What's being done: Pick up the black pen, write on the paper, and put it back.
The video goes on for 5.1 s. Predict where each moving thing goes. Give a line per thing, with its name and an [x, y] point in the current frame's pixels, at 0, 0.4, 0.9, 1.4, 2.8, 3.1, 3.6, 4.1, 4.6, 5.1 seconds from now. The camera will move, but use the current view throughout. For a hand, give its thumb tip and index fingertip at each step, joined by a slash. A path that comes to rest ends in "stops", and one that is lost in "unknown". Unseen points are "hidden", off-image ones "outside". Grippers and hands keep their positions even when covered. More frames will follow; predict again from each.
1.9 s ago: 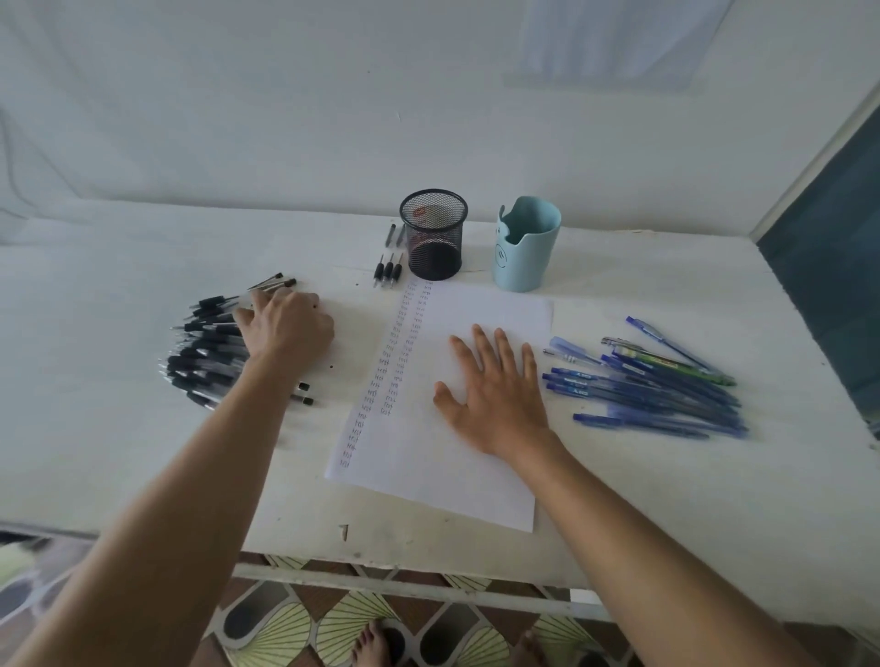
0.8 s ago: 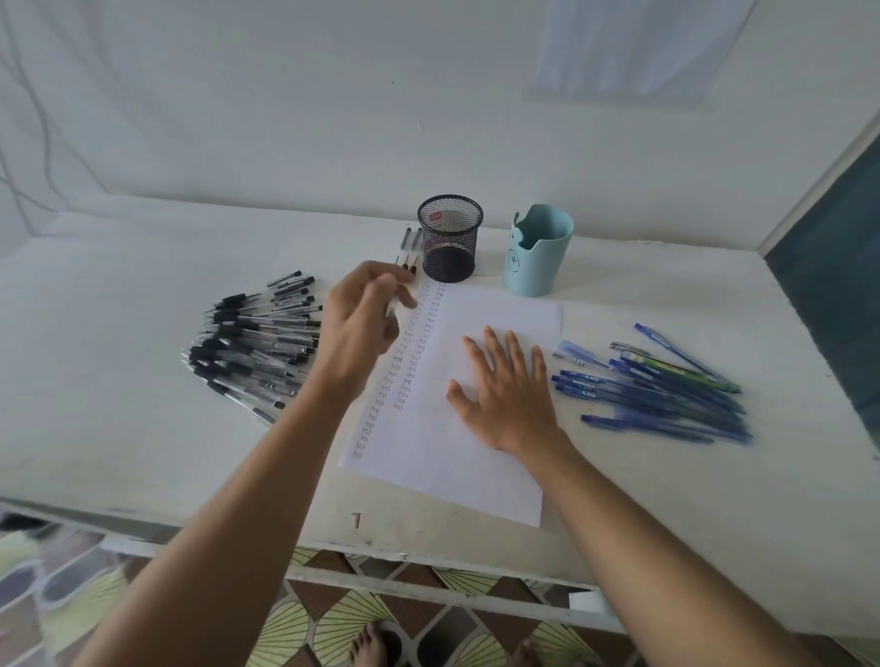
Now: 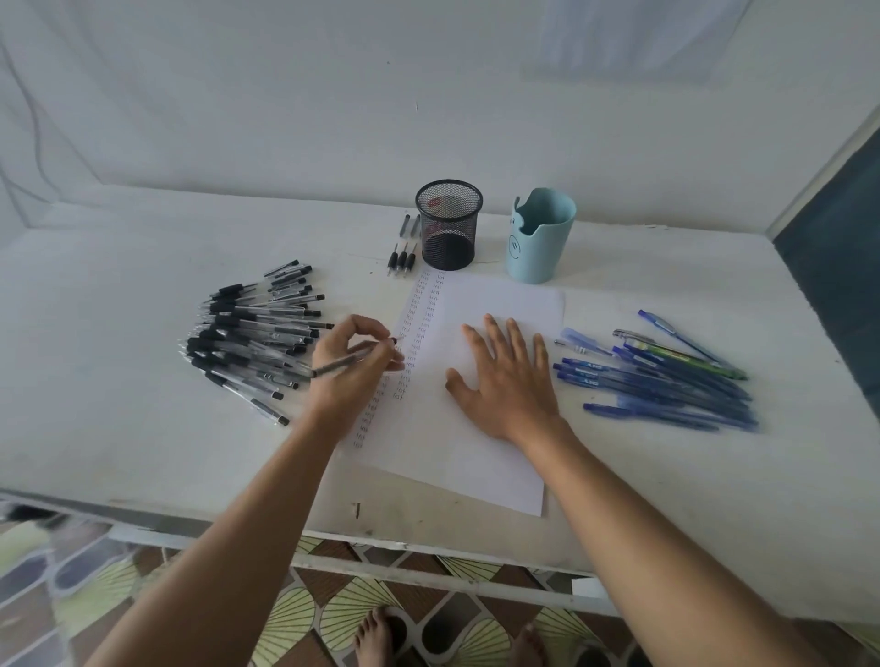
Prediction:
black pen with clear barrel: [352, 359] [346, 355] [355, 352] [358, 355] [370, 337] [389, 286] [382, 238] [393, 234] [392, 244] [392, 244]
left hand: [391, 346]/[384, 345] [378, 374]/[358, 375] [374, 379]/[360, 371] [373, 378]/[361, 368] [369, 306]/[387, 305] [389, 281]/[404, 285] [370, 252]/[388, 254] [374, 242]/[388, 253] [335, 291]/[328, 276] [331, 270]/[336, 261]

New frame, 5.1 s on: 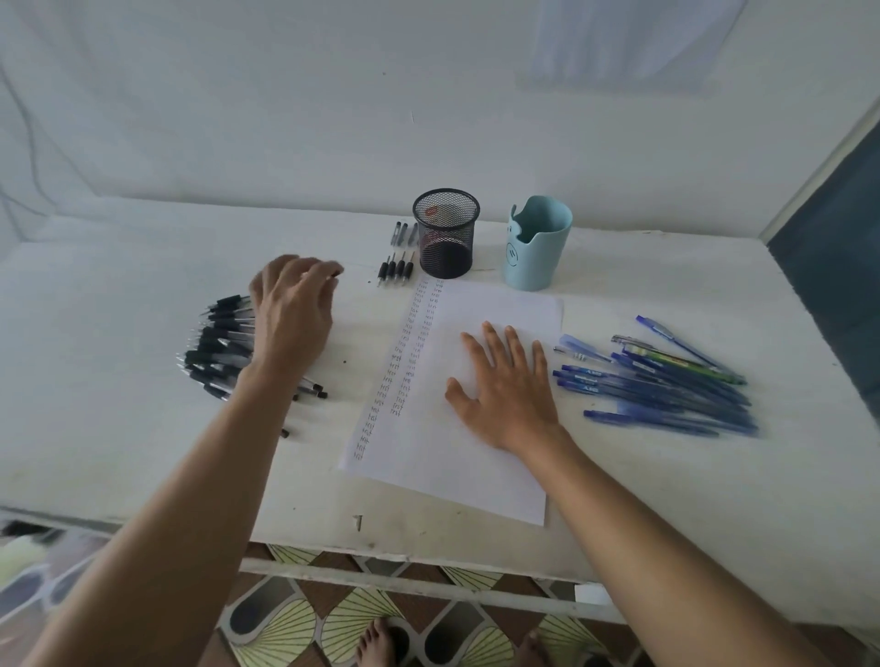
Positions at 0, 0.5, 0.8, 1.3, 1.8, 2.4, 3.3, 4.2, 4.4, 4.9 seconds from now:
black pen with clear barrel: [308, 279] [383, 305] [359, 347] [350, 377] [346, 380] [349, 379] [352, 381] [346, 346] [352, 341] [374, 275]
left hand: [330, 281]/[334, 271] [412, 288]/[435, 290] [375, 309]/[396, 283] [401, 367]/[381, 372] [375, 392]/[352, 391] [370, 393]/[352, 388] [375, 396]/[357, 391] [353, 321]/[373, 319] [354, 290]/[382, 307] [364, 277]/[376, 292]

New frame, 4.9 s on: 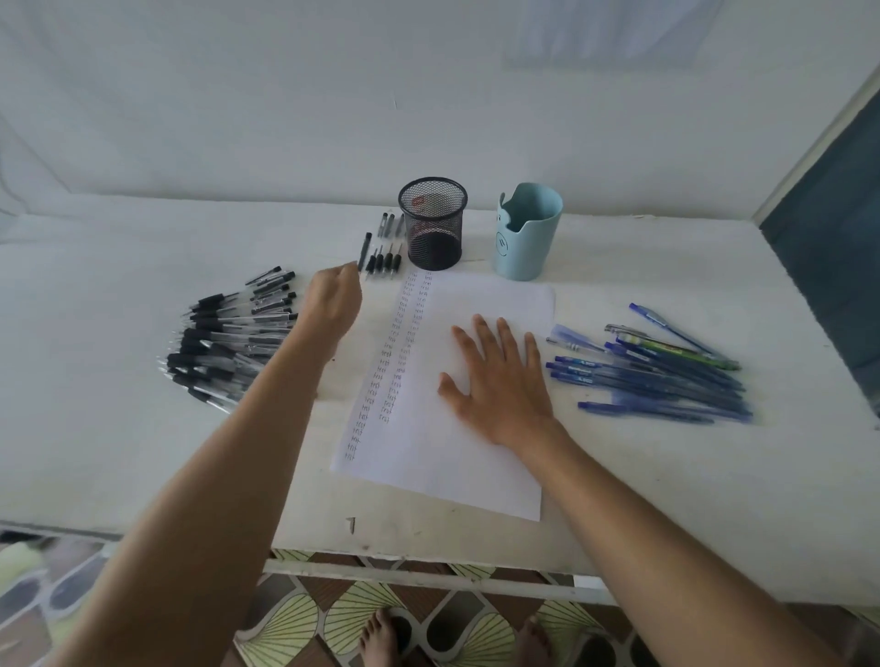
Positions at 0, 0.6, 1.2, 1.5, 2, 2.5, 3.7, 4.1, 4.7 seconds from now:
black pen with clear barrel: [359, 270] [357, 241] [368, 247] stops
black pen with clear barrel: [239, 287] [239, 287] [257, 291] [266, 293] [344, 293] [344, 335] [339, 380] stops
left hand: [351, 271]/[363, 287] [349, 243]/[352, 236] [292, 289]/[279, 282] [275, 294]/[284, 278] [383, 288]/[374, 304] [375, 298]/[402, 292] [357, 397]/[345, 395] stops

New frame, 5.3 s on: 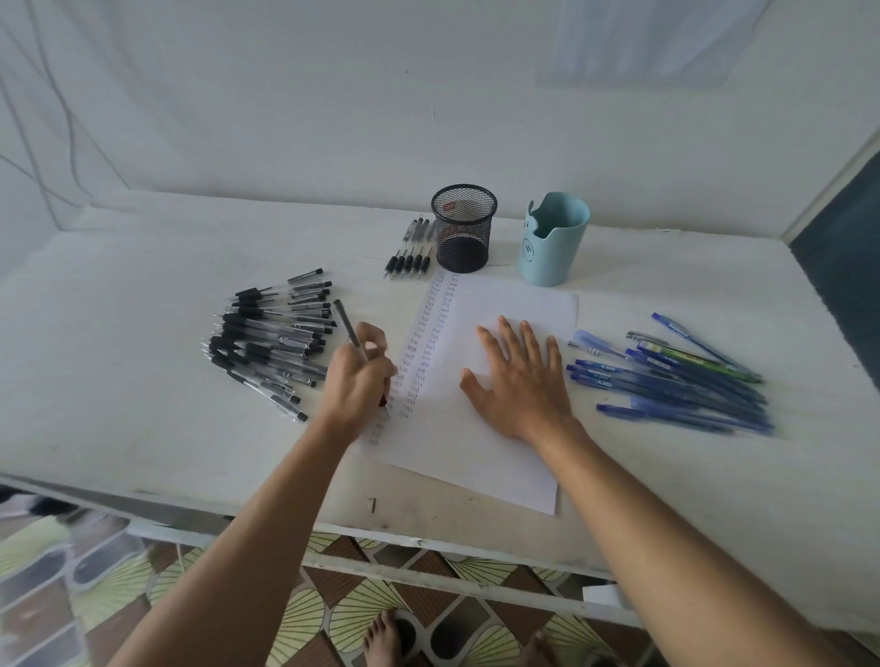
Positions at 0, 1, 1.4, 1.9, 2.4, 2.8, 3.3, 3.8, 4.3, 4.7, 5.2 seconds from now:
black pen with clear barrel: [362, 352] [379, 246] [391, 241] stops
black pen with clear barrel: [278, 285] [278, 285] [278, 285] [294, 280] [311, 276] [408, 279] [402, 302] [373, 370] [361, 370] [367, 370] [368, 373]
left hand: [390, 369]/[386, 353] [369, 268]/[381, 257] [375, 253]/[390, 255] [336, 270]/[318, 270] [323, 275]/[330, 264] [435, 278]/[439, 273] [437, 289]/[440, 281] [426, 355]/[411, 361] [384, 392]/[369, 386] [382, 395]/[374, 393] [384, 393]/[371, 393]

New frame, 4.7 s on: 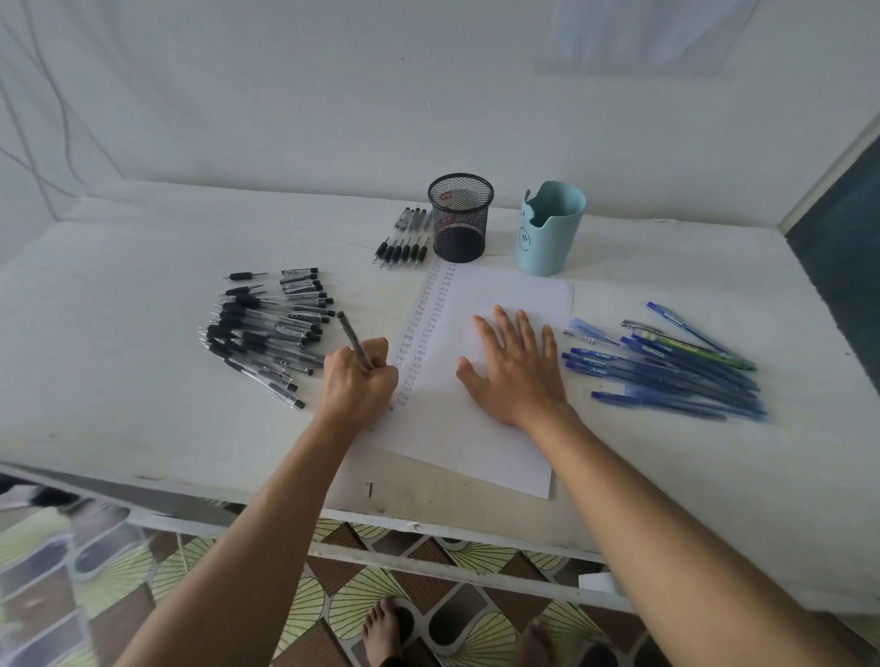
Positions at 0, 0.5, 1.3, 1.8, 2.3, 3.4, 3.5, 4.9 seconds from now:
black pen with clear barrel: [363, 358] [364, 361] [367, 360] [374, 342] [383, 287] [361, 246] [363, 246] [380, 233]
left hand: [378, 382]/[371, 380] [380, 381]/[368, 380] [384, 384]/[373, 381] [384, 314]/[384, 316] [387, 281]/[394, 300] [357, 242]/[367, 249] [354, 246]/[364, 247] [412, 242]/[418, 246]

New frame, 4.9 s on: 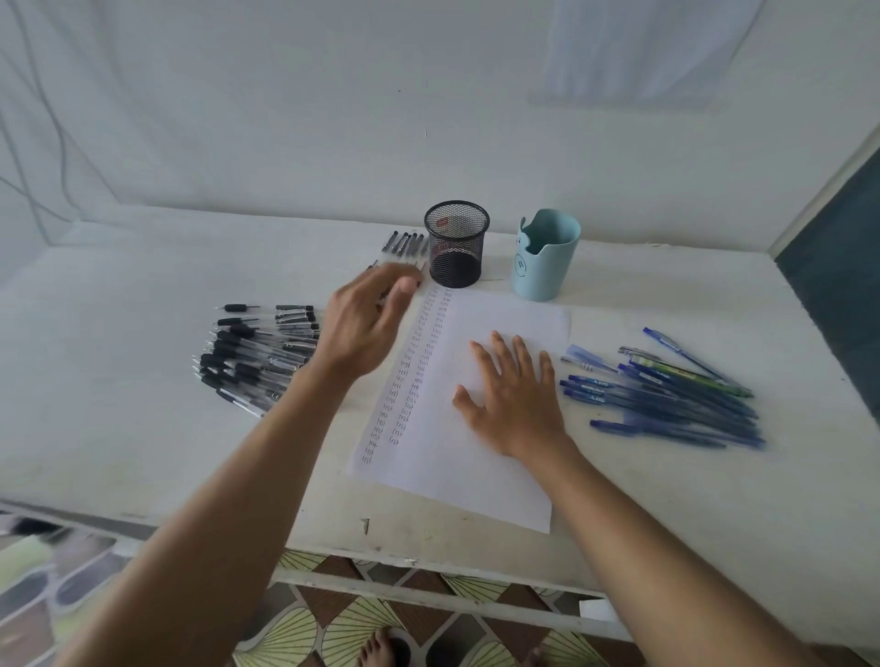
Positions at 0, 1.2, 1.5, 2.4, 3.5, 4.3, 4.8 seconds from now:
black pen with clear barrel: [382, 294] [339, 401] [346, 396] [356, 398] [358, 377] [363, 268] [366, 253]
left hand: [409, 274]/[415, 276] [376, 410]/[357, 417] [370, 416]/[351, 413] [372, 420]/[358, 415] [371, 351]/[364, 361] [347, 282]/[359, 262] [342, 274]/[364, 277]

